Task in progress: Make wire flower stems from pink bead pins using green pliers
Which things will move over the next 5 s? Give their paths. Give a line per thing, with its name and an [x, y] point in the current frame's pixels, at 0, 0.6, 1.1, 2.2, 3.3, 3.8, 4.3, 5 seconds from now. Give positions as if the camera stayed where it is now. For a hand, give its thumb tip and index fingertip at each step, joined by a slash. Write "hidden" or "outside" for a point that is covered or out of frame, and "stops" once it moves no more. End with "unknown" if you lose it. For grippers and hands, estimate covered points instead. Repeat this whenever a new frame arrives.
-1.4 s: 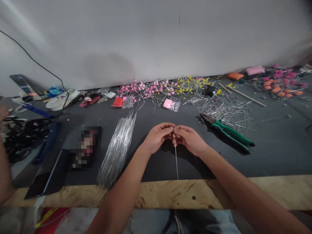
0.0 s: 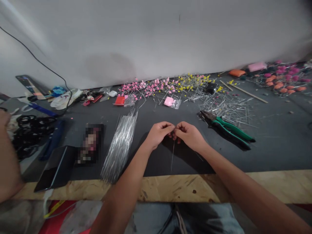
bent silver wire: [175, 138] [174, 137] [173, 137] [172, 138] [178, 140] [179, 135] [175, 129] [173, 122]
left hand: [175, 127]/[176, 130] [175, 126]/[176, 129] [174, 126]/[174, 130] [173, 128]/[174, 129] [173, 129]/[173, 128] [173, 128]/[174, 129] [171, 124]/[172, 126] [168, 120]/[168, 124]
right hand: [175, 131]/[176, 133] [174, 129]/[175, 132] [174, 129]/[176, 132] [173, 129]/[173, 132] [175, 129]/[176, 133] [174, 128]/[174, 134] [176, 126]/[172, 130] [181, 124]/[177, 119]

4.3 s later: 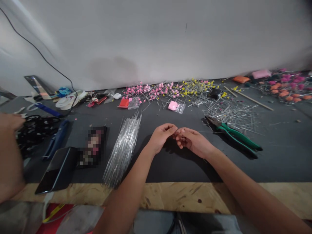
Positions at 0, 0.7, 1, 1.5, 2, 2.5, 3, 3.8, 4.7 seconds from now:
bent silver wire: [180, 134] [178, 126] [181, 124] [180, 123] [189, 128] [191, 127] [183, 127] stops
left hand: [177, 128]/[177, 130] [173, 124]/[173, 128] [179, 129]/[179, 131] [182, 131]/[183, 133] [189, 133]/[187, 136] [190, 135]/[190, 137] [183, 135]/[183, 137] [183, 130]/[184, 132] [185, 131]/[184, 135]
right hand: [181, 131]/[177, 135] [186, 129]/[183, 123] [186, 126]/[183, 125] [182, 128]/[180, 128] [191, 129]/[186, 126] [195, 129]/[193, 130] [187, 130]/[183, 130] [186, 128]/[183, 129] [186, 129]/[184, 132]

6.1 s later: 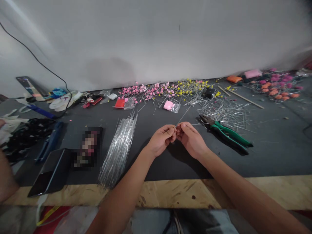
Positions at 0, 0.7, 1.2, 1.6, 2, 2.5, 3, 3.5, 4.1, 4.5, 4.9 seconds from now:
bent silver wire: [179, 124] [177, 123] [175, 124] [175, 126] [176, 126] [172, 127] [168, 128] [169, 128] [167, 132] [165, 129] [169, 135]
left hand: [175, 129]/[176, 132] [177, 130]/[178, 132] [175, 129]/[175, 130] [177, 135]/[176, 136] [179, 133]/[176, 130] [180, 133]/[177, 132] [178, 136]/[177, 133] [174, 130]/[173, 130] [175, 132]/[176, 130] [173, 129]/[173, 127] [175, 141]/[173, 140]
right hand: [183, 125]/[180, 127] [183, 125]/[181, 127] [182, 127]/[179, 124] [182, 128]/[179, 128] [181, 127]/[179, 127] [179, 128]/[176, 129] [176, 131]/[172, 128] [176, 131]/[174, 130] [177, 130]/[177, 133] [188, 124]/[189, 126] [218, 138]/[225, 132]

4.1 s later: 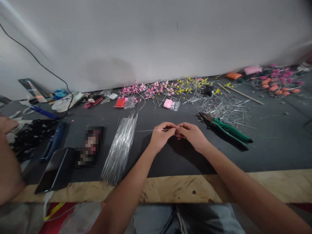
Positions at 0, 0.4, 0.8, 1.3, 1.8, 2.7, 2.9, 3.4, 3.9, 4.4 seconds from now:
green-handled pliers: [222, 127] [222, 127] [220, 127] [224, 135] [200, 152] [190, 155] [190, 156] [190, 156] [189, 152] [190, 153]
bent silver wire: [167, 129] [165, 127] [168, 133] [166, 142] [180, 152] [176, 162] [176, 163] [175, 161] [175, 157] [176, 155]
left hand: [175, 130]/[176, 127] [173, 126]/[172, 125] [174, 138]/[172, 137] [173, 148]/[171, 147] [185, 157]/[183, 156] [184, 162]/[182, 158] [184, 163]/[187, 160] [183, 161]/[185, 162] [181, 161]/[181, 159] [178, 159]/[172, 152]
right hand: [177, 128]/[176, 131] [187, 121]/[189, 123] [217, 135]/[224, 129] [221, 137]/[217, 135] [198, 160]/[195, 158] [188, 154]/[188, 159] [187, 155]/[188, 159] [186, 156]/[181, 155] [185, 157]/[179, 150] [185, 163]/[184, 162]

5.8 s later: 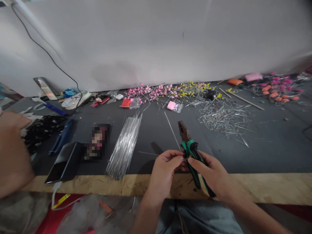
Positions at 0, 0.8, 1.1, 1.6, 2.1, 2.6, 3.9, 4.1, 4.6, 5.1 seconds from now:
green-handled pliers: [192, 154] [191, 156] [205, 172] [207, 185] [205, 185] [203, 182] [175, 131] [174, 129] [172, 133] [172, 131]
bent silver wire: [180, 151] [179, 151] [166, 147] [170, 147] [170, 148] [168, 146] [159, 111] [160, 108] [157, 109] [156, 110]
left hand: [184, 158]/[183, 156] [185, 160]/[184, 157] [175, 155]/[172, 153] [178, 155]/[175, 153] [177, 153]/[173, 153] [176, 150]/[172, 151] [171, 115]/[171, 115] [173, 118]/[175, 116] [171, 118]/[173, 124] [162, 118]/[163, 113]
right hand: [188, 158]/[184, 159] [188, 161]/[185, 161] [205, 181]/[201, 180] [212, 209]/[200, 189] [212, 209]/[205, 202] [210, 203]/[197, 186] [175, 136]/[170, 132] [177, 135]/[171, 131] [174, 137]/[168, 139] [172, 142]/[170, 139]

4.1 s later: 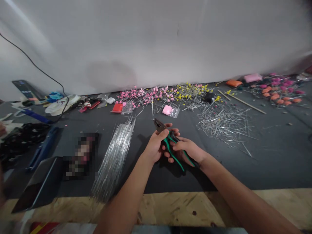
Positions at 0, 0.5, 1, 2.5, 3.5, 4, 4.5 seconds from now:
bent silver wire: [154, 117] [150, 118] [149, 119] [153, 123] [150, 123] [150, 124] [144, 131]
left hand: [169, 129]/[171, 125] [166, 129]/[169, 135] [156, 129]/[158, 122] [156, 127]/[157, 123] [150, 125]/[150, 123] stops
right hand: [173, 149]/[167, 144] [170, 151]/[164, 153] [168, 157]/[166, 154] [168, 160]/[169, 155] [172, 159]/[165, 146] [175, 158]/[166, 143] [176, 164]/[167, 147]

